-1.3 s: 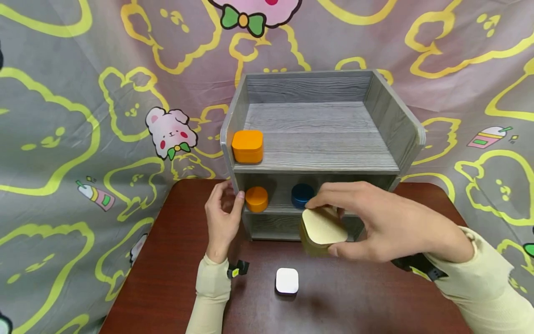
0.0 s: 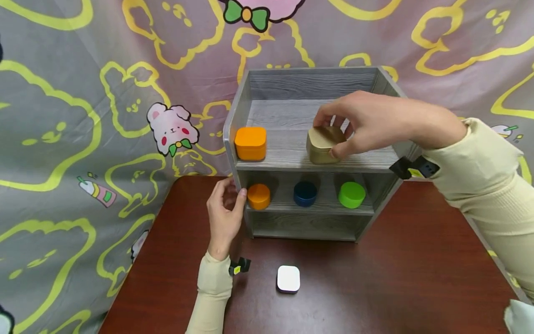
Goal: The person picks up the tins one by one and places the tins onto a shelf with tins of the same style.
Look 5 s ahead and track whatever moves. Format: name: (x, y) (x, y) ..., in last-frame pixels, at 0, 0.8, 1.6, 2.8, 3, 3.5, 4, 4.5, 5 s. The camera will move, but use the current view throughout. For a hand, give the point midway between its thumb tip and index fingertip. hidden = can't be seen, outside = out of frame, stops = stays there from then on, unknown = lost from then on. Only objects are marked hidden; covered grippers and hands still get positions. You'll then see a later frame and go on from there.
right hand: (323, 143) (317, 140) (314, 141) (339, 140) (336, 158) (322, 201) (304, 233) (293, 249) (284, 268)

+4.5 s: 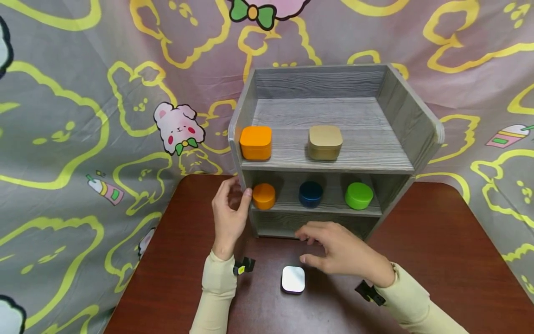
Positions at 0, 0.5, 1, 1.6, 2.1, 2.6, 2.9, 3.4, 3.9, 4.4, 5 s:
silver square tin: (293, 280) (293, 280) (294, 280) (294, 280) (294, 281) (295, 281) (297, 279) (300, 281) (307, 277) (323, 265) (335, 256)
right hand: (298, 250) (289, 269) (289, 276) (290, 283) (292, 285) (292, 285) (294, 283) (296, 286) (305, 282) (317, 266) (327, 257)

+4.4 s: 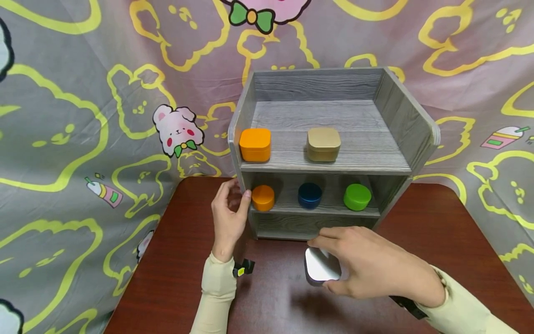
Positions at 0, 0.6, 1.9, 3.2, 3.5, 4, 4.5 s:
silver square tin: (323, 265) (334, 256) (374, 187) (384, 147) stops
right hand: (316, 266) (326, 257) (374, 190) (385, 143) stops

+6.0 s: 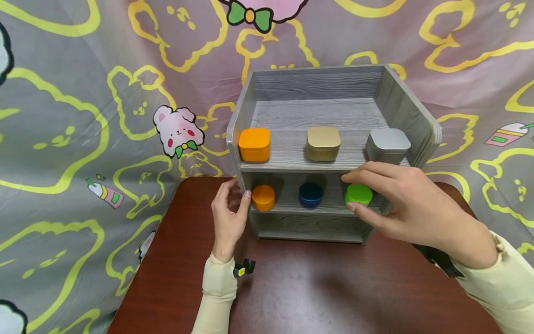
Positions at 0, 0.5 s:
right hand: (344, 196) (333, 232)

